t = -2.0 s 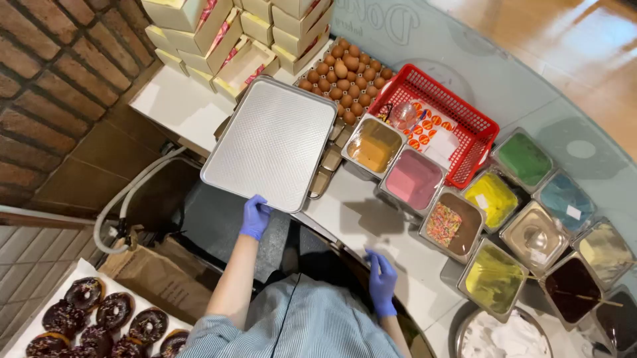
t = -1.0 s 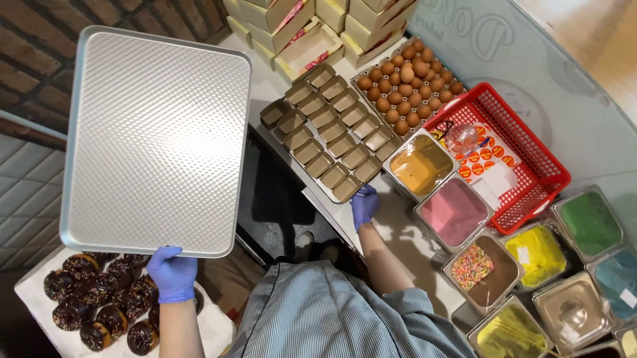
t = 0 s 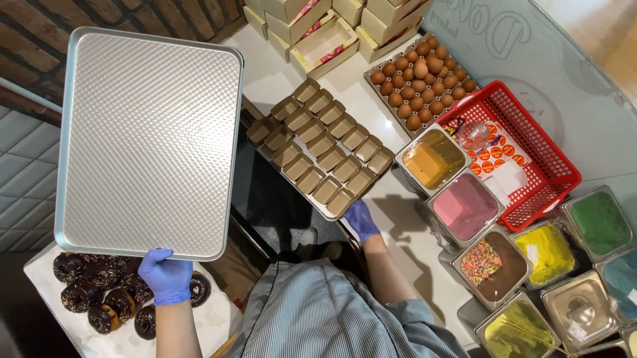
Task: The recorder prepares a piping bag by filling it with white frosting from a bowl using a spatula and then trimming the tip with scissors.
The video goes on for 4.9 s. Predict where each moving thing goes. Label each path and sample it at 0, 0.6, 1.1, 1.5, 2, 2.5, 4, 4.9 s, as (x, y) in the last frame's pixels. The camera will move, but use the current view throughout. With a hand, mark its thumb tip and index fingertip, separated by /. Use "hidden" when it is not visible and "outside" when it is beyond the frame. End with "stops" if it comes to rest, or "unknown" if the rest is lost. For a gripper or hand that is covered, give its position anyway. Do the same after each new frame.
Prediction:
empty metal baking tray: (149, 144) (130, 135) (114, 137) (218, 148) (295, 172) (328, 132) hidden hidden
tray of brown paper cups: (320, 147) (305, 156) (347, 124) (441, 122) (533, 179) (567, 287) outside outside
left hand: (166, 253)/(160, 222) (154, 248)/(142, 209) (134, 248)/(115, 212) (203, 232)/(206, 208) (262, 217)/(259, 217) (284, 167)/(281, 160) outside outside
right hand: (344, 197)/(343, 187) (339, 213)/(336, 198) (369, 205)/(366, 204) (443, 214)/(441, 199) (507, 274)/(506, 258) outside/(505, 353) outside outside

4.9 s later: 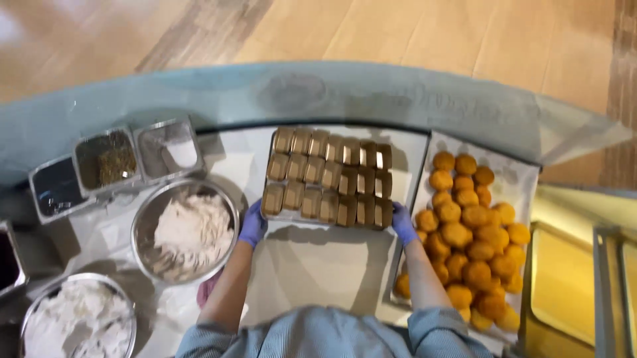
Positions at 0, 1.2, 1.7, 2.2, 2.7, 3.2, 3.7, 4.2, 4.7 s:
tray of brown paper cups: (329, 178) (310, 230) (293, 293) (291, 283) (298, 280) stops
tray of brown paper cups: hidden (272, 225) (272, 225) (272, 225) (272, 225) (297, 163) (294, 166) (304, 184) (304, 184)
left hand: (266, 207)/(267, 194) (226, 263)/(226, 249) (213, 327)/(215, 311) (215, 314)/(216, 305) (239, 204)/(230, 195) (262, 151)/(245, 135) (286, 158)/(280, 131) (282, 154)/(274, 132) (188, 325)/(176, 331)
right hand: (385, 207)/(385, 201) (384, 267)/(383, 256) (358, 320)/(359, 310) (357, 311)/(355, 300) (361, 219)/(373, 208) (371, 190)/(376, 183) (363, 186)/(364, 179) (354, 190)/(364, 182) (286, 282)/(284, 270)

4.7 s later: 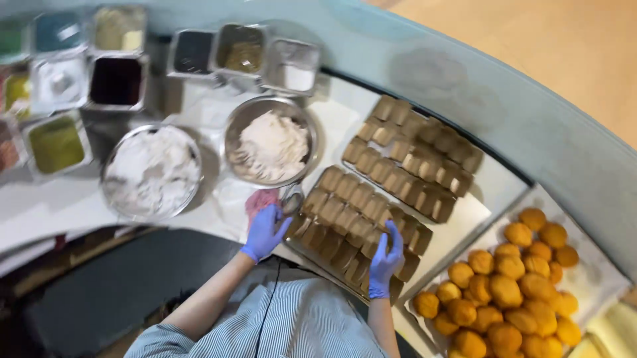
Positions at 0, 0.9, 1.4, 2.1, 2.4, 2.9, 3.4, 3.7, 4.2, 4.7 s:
clear plastic piping bag: (235, 204) (235, 204) (237, 288) outside (207, 309) (221, 275) (273, 297) (259, 298) (205, 333) (199, 317)
steel bowl of white frosting: (151, 172) (151, 172) (151, 172) (151, 172) (151, 172) (151, 172) (143, 206) (60, 257) stops
left hand: (290, 219)/(279, 218) (217, 257)/(221, 244) (162, 325)/(180, 314) outside (81, 354)/(90, 346) (92, 343)/(93, 338) (93, 223)/(128, 215) (117, 237)/(140, 231) outside/(133, 347) outside/(87, 343)
right hand: (387, 234)/(390, 223) (243, 250)/(252, 241) (243, 297)/(238, 288) outside outside/(198, 337) outside/(162, 346) outside outside outside outside

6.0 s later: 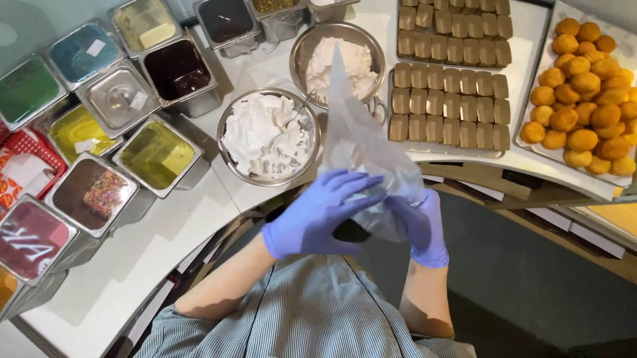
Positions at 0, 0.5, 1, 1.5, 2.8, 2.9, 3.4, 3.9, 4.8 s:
clear plastic piping bag: (366, 159) (370, 190) (387, 175) (400, 195) (416, 173) (399, 175) (377, 195) (332, 165) (320, 213)
left hand: (363, 238)/(381, 190) (368, 194)/(348, 197) (381, 197)/(369, 193) (395, 231)/(412, 211) (377, 189)/(384, 187) (356, 174)/(377, 186) (367, 237)/(372, 235) (334, 161)/(342, 164) (323, 223)/(342, 192)
right hand: (388, 199)/(386, 207) (384, 223)/(382, 180) (380, 217)/(390, 186) (421, 182)/(410, 176) (420, 202)/(417, 193) (404, 198)/(404, 192) (390, 178)/(388, 168) (336, 198)/(352, 179) (302, 259)/(301, 240)

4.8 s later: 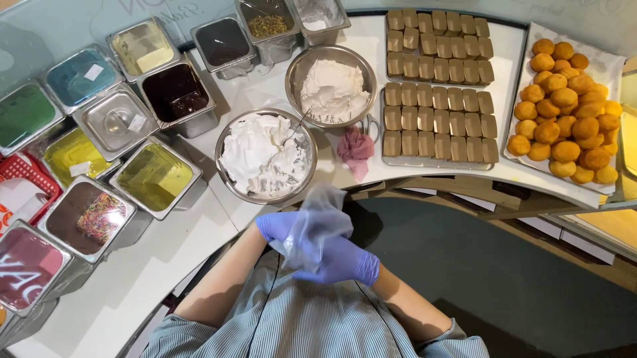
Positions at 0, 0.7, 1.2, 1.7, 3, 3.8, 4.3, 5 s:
clear plastic piping bag: (314, 229) (319, 255) (296, 243) (278, 252) (247, 230) (229, 246) (247, 237) (212, 234)
metal spoon: (298, 125) (298, 125) (298, 125) (298, 125) (301, 153) (277, 179) (244, 205) (247, 176)
left hand: (317, 238)/(334, 207) (304, 225)/(309, 211) (294, 215)/(295, 213) (284, 230)/(282, 226) (233, 217)/(242, 205) (252, 248)/(236, 211) (259, 249)/(262, 209) (235, 219)/(219, 209)
right hand: (297, 276)/(296, 257) (343, 209)/(330, 211) (353, 197)/(347, 191) (280, 274)/(273, 260) (314, 152)/(318, 152) (300, 171)/(298, 172) (281, 191)/(261, 198) (287, 177)/(271, 174)

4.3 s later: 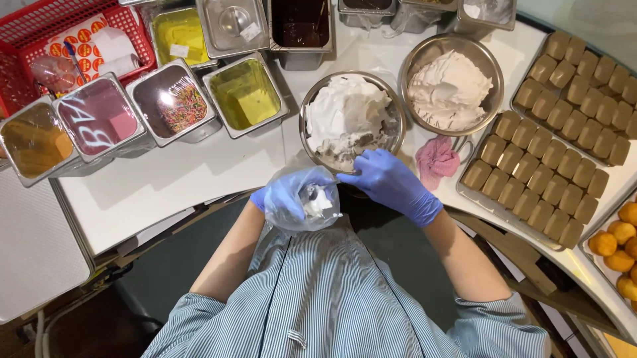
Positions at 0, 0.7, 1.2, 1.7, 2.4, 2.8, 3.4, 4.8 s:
clear plastic piping bag: (302, 201) (272, 180) (281, 175) (284, 175) (282, 187) (297, 169) (307, 175) (282, 171)
metal spoon: (331, 185) (337, 148) (372, 128) (368, 135) (359, 159) (329, 161) (345, 190) (368, 136)
left hand: (306, 219)/(328, 183) (299, 178)/(290, 161) (301, 167)/(292, 155) (306, 168)/(297, 156) (298, 196)/(295, 163) (324, 184)/(292, 132) (318, 192)/(304, 132) (289, 162)/(294, 147)
right hand: (359, 180)/(337, 175) (364, 164)/(351, 152) (396, 148)/(394, 137) (388, 145)/(386, 138) (378, 164)/(373, 162) (357, 185)/(354, 168) (369, 203)/(365, 191) (386, 146)/(379, 139)

